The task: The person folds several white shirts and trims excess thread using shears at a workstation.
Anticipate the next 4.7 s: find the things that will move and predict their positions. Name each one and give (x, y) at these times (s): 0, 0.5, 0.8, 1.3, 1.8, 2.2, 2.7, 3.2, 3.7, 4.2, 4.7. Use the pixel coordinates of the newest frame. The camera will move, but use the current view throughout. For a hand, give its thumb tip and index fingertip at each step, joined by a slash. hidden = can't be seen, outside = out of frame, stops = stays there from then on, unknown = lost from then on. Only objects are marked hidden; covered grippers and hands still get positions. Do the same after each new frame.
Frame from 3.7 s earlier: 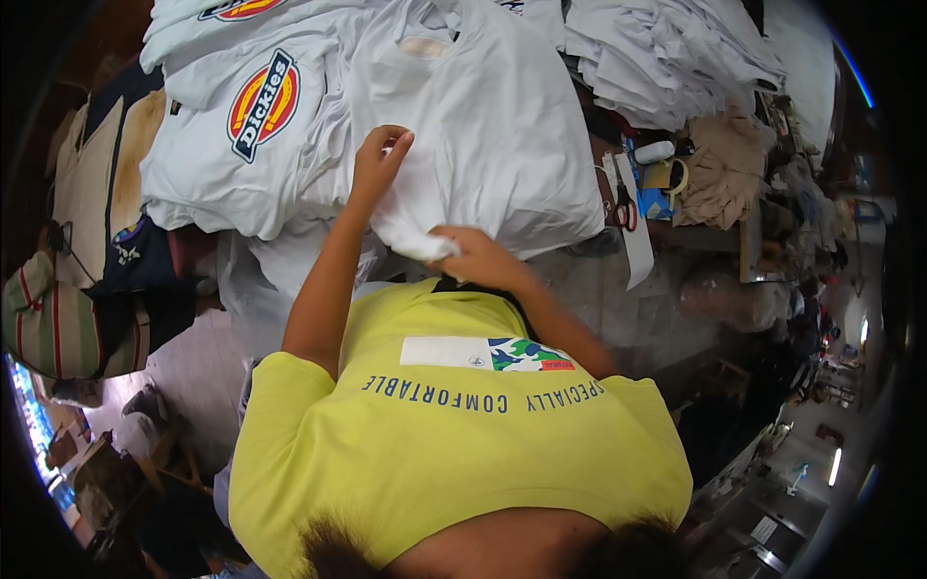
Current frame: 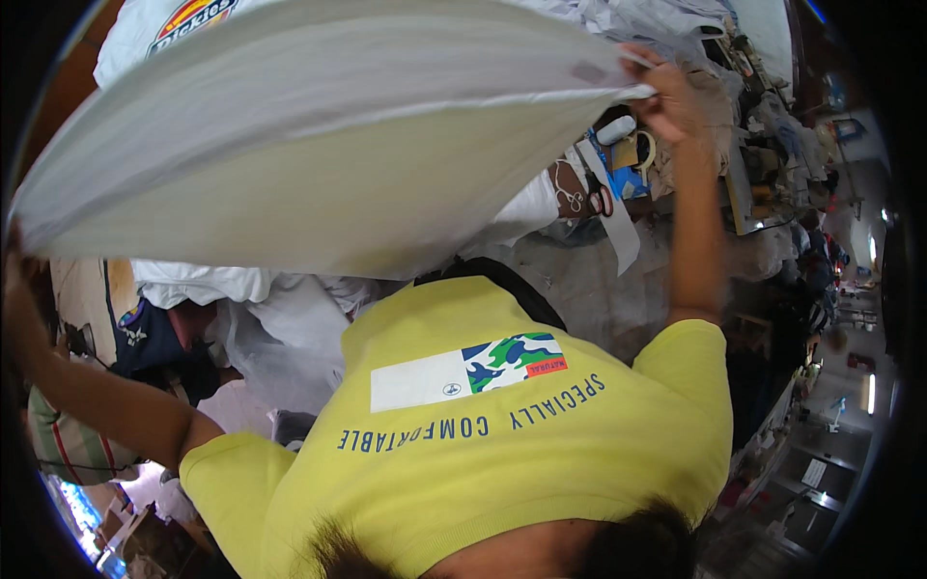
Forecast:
white Dickies tank top: (340, 138) (375, 173) (380, 151) (386, 129) (376, 156) (378, 159) (384, 166) (380, 162) (383, 160) (399, 155) (389, 147)
right hand: (638, 65)/(624, 43) outside unknown

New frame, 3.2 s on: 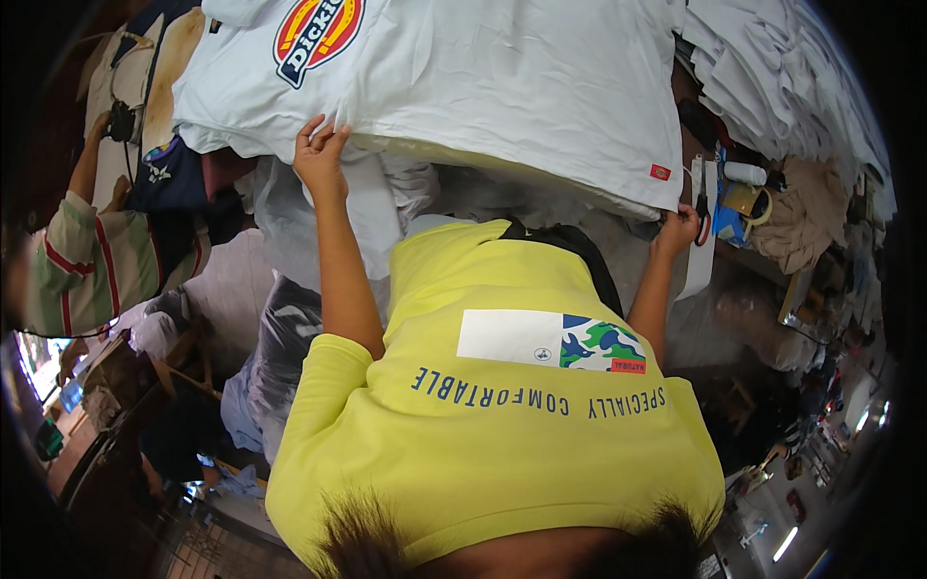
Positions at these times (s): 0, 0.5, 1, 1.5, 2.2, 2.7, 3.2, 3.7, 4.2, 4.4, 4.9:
white Dickies tank top: (514, 75) (520, 75) (540, 79) (530, 65) (539, 52) (518, 135) (541, 120) (525, 161) (548, 151) (539, 148) (548, 204)
left hand: (346, 129)/(322, 117) (334, 129)/(309, 120) (353, 109)/(335, 114) (293, 115)/(291, 121) (352, 18)/(335, 24) (364, 249)/(361, 246) (398, 130)/(388, 112) (339, 165)/(328, 165) (465, 141)/(443, 137) (462, 152)/(437, 146) (297, 145)/(300, 151)
right hand: (670, 203)/(679, 204) (669, 203)/(681, 204) (658, 198)/(680, 202) (652, 207)/(665, 206) (663, 131)/(665, 129) (597, 289)/(598, 290) (648, 167)/(657, 150) (645, 229)/(649, 220) (659, 97)/(641, 95) (619, 107)/(600, 110) (719, 259)/(700, 235)

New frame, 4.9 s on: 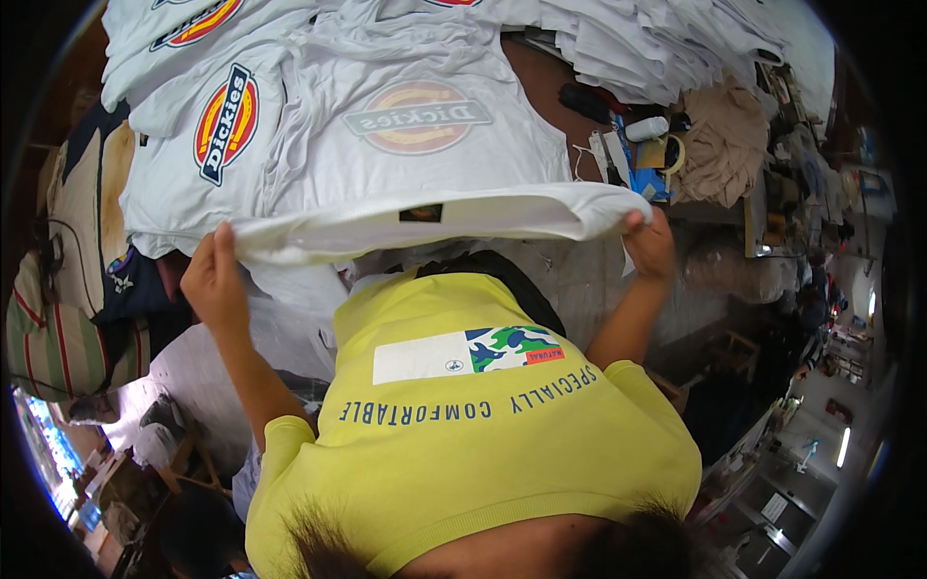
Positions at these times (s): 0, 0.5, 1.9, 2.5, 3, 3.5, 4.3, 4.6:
white Dickies tank top: (435, 224) (434, 192) (437, 171) (424, 184) (424, 192) (423, 183) (427, 165) (425, 162)
left hand: (223, 233)/(228, 238) (259, 142)/(277, 122) (329, 251)/(320, 240) (284, 257)/(280, 264) (271, 258)/(267, 262) (278, 249)/(276, 242) (337, 70)/(322, 72) (339, 77)/(321, 78)
right hand: (631, 216)/(610, 202) (619, 112)/(583, 103) (544, 230)/(547, 218) (535, 248)/(538, 235) (556, 252)/(556, 248) (569, 227)/(578, 219) (528, 83)/(532, 70) (517, 100)/(527, 80)

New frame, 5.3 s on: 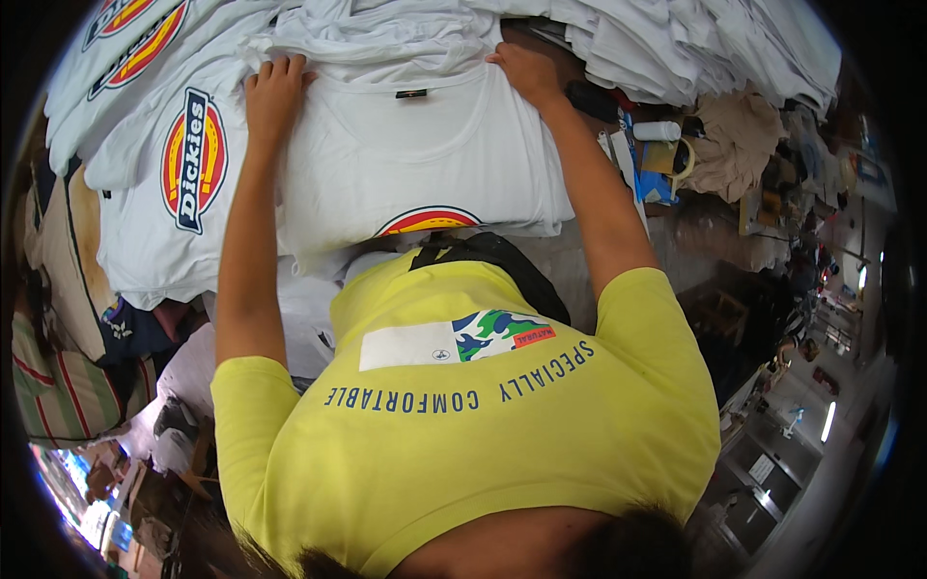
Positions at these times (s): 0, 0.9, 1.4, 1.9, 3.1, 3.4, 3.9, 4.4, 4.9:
white Dickies tank top: (420, 171) (449, 174) (466, 177) (468, 175) (418, 174) (411, 172) (413, 172) (400, 184) (394, 188)
left hand: (310, 70)/(300, 63) (523, 72)/(510, 57) (512, 56)/(504, 52) (512, 59)/(510, 53) (320, 86)/(303, 77) (307, 79)/(280, 87) (295, 74)/(284, 82) (298, 266)/(289, 261) (323, 267)/(314, 263)
right hand: (489, 59)/(505, 57) (538, 241)/(540, 224) (549, 258)/(557, 252) (565, 266)/(571, 263) (476, 72)/(495, 39) (478, 72)/(495, 39) (481, 71)/(496, 40) (392, 53)/(391, 45) (316, 86)/(315, 70)

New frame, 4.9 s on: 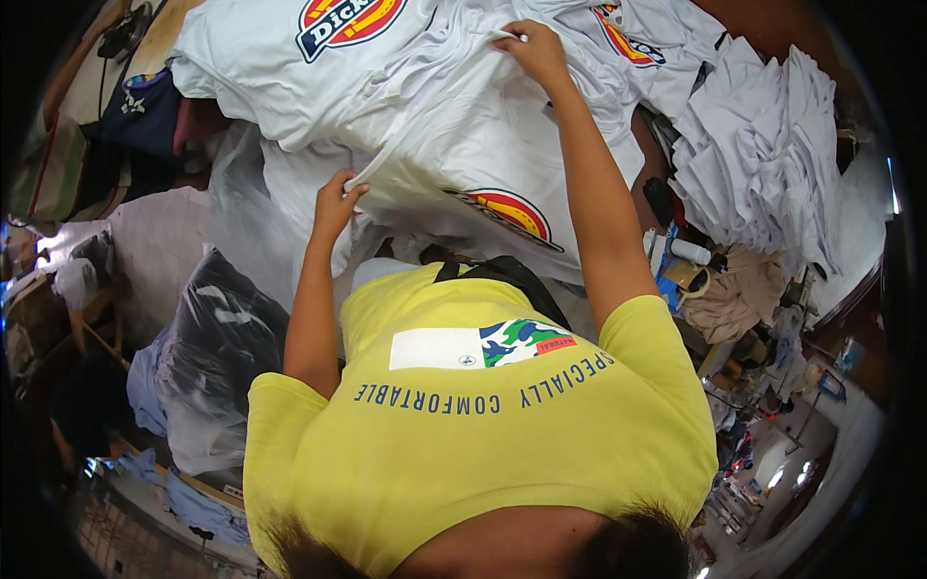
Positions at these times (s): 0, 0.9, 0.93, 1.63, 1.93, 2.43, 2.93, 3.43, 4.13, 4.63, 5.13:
white Dickies tank top: (485, 162) (522, 192) (522, 193) (505, 185) (511, 179) (512, 169) (505, 161) (525, 173) (525, 214) stops
left hand: (367, 186)/(359, 178) (430, 277)/(437, 272) (431, 278)/(438, 272) (353, 204)/(340, 199) (405, 166)/(414, 150) (482, 61)/(491, 40) (488, 31)/(470, 24) (433, 72)/(443, 69) (511, 207)/(532, 192) stops
right hand: (495, 43)/(501, 32) (584, 141)/(598, 134) (584, 142)/(598, 134) (569, 79)/(570, 61) (568, 188)/(577, 165) (593, 157)/(611, 142) (607, 130)/(619, 131) (622, 195)/(622, 192) (566, 244)/(565, 221) (677, 296)/(679, 297) (686, 299)/(674, 294)

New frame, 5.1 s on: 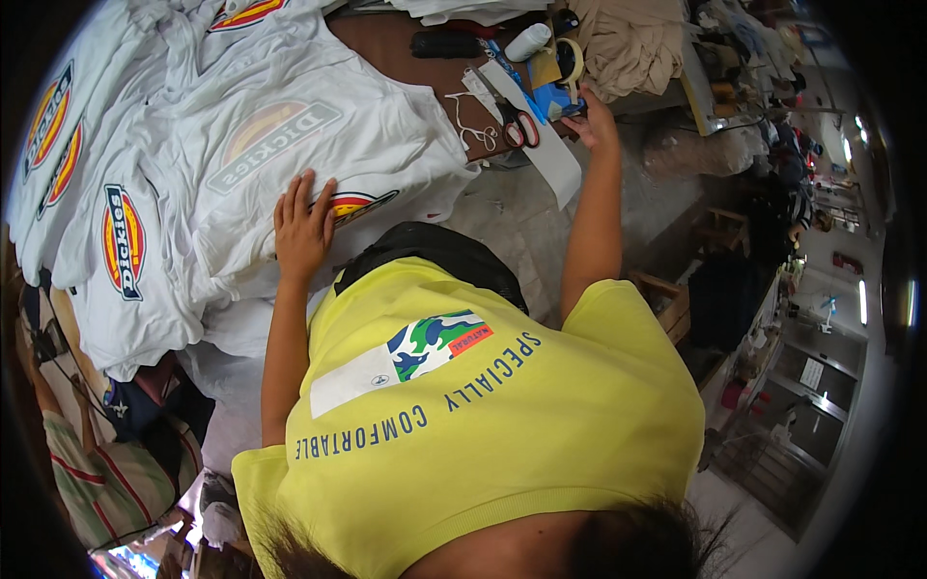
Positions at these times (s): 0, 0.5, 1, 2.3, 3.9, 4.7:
white Dickies tank top: (348, 203) (348, 202) (343, 205) (317, 215) (226, 139) (276, 152)
small piece of masking tape: hidden (572, 95) (578, 101) (321, 178) hidden hidden
left hand: (330, 210)/(332, 180) (330, 209)/(332, 181) (333, 211)/(334, 181) (235, 276)/(219, 260) unknown
right hand: (584, 82)/(575, 87) (578, 104)/(572, 106) (572, 115)/(575, 117) (417, 128)/(409, 110) unknown

